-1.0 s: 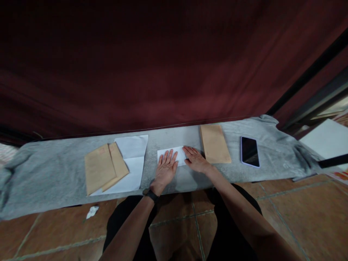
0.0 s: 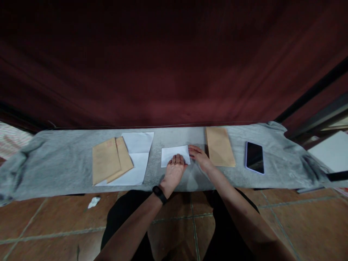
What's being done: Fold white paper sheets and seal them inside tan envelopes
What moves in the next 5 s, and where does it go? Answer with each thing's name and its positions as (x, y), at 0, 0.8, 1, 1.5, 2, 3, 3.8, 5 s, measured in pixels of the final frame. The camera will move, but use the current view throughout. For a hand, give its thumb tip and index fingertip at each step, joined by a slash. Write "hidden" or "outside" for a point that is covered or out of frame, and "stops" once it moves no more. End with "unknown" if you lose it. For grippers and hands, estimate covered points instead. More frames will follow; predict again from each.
folded white paper sheet: (176, 156) (175, 146) (175, 151) (178, 160) stops
left hand: (184, 165)/(183, 157) (165, 149)/(165, 150) (166, 155)/(161, 161) (181, 171)/(182, 165) (180, 164)/(175, 154) (181, 181)/(175, 165) (175, 184)/(169, 167) (174, 181)/(170, 168)
right hand: (190, 151)/(187, 147) (191, 147)/(187, 146) (187, 149)/(184, 150) (189, 156)/(186, 155) (191, 155)/(189, 152) (175, 167)/(175, 158) (187, 177)/(188, 165) (167, 163)/(167, 155)

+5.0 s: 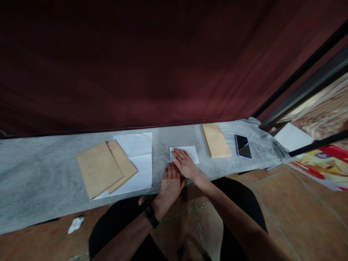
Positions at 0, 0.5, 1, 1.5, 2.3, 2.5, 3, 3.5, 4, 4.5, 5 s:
left hand: (182, 178)/(176, 166) (184, 178)/(176, 166) (189, 169)/(187, 157) (183, 160)/(176, 150) (184, 161)/(179, 150) (184, 161)/(182, 151) (183, 162)/(176, 150) (180, 161)/(174, 151) (188, 176)/(182, 161) (190, 181)/(181, 164) (193, 178)/(182, 164)
right hand: (174, 161)/(171, 154) (190, 174)/(188, 161) (194, 173)/(193, 161) (194, 173)/(193, 161) (188, 162)/(184, 153) (187, 162)/(184, 154) (191, 159)/(189, 150) stops

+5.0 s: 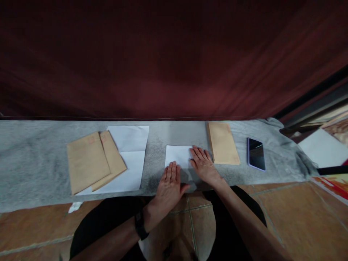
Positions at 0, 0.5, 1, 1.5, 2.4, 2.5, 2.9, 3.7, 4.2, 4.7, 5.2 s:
left hand: (188, 185)/(179, 167) (179, 180)/(174, 166) (175, 177)/(172, 166) (183, 171)/(182, 159) (181, 163)/(175, 149) (181, 163)/(174, 150) (181, 165)/(177, 152) (175, 169)/(172, 156) (173, 175)/(169, 161) (181, 184)/(177, 169) (181, 184)/(172, 169)
right hand: (191, 161)/(190, 150) (179, 176)/(175, 165) (189, 179)/(185, 168) (190, 172)/(186, 166) (188, 164)/(186, 153) (188, 163)/(187, 152) (189, 163)/(189, 151) (180, 166)/(177, 156) (180, 168)/(175, 158) (179, 165)/(176, 157) (184, 165)/(182, 155)

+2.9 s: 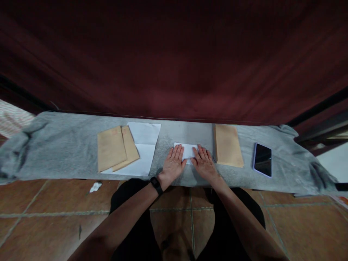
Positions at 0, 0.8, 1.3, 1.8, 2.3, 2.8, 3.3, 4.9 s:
left hand: (186, 160)/(183, 149) (180, 164)/(178, 152) (178, 168)/(175, 156) (184, 178)/(181, 163) (184, 177)/(177, 163) (180, 177)/(174, 163) (178, 175)/(176, 161) (175, 157)/(172, 147)
right hand: (193, 160)/(194, 149) (185, 162)/(183, 152) (184, 163)/(181, 154) (184, 161)/(182, 153) (188, 161)/(187, 152) (192, 161)/(191, 152) (180, 165)/(176, 157) (192, 162)/(198, 152)

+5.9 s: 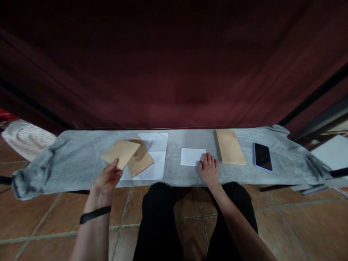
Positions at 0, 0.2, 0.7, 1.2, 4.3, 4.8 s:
tan envelope: (141, 149) (147, 145) (177, 142) (179, 144) (191, 156) (189, 153)
right hand: (200, 163)/(204, 154) (195, 156)/(196, 150) (192, 147)/(191, 146) (193, 144)/(191, 145) unknown

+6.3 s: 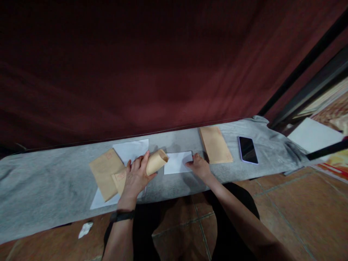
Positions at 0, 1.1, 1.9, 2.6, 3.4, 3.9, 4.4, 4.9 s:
folded white paper sheet: (179, 162) (193, 144) (187, 151) (186, 155) (190, 153) (188, 152) (186, 151) (186, 154)
tan envelope: (140, 172) (150, 168) (148, 167) (147, 167) (154, 169) stops
left hand: (153, 171)/(148, 152) (160, 172)/(162, 153) (162, 171)/(158, 151) (161, 169)/(157, 150) (166, 174)/(165, 153) (166, 173)/(165, 153) (167, 173)/(164, 153) (168, 173)/(161, 152)
right hand: (189, 163)/(193, 159) (203, 145)/(203, 144) (197, 148)/(198, 149) (198, 150)/(199, 154) (200, 147)/(201, 149) (200, 145)/(201, 148) (198, 146)/(197, 149) (198, 150)/(199, 153)

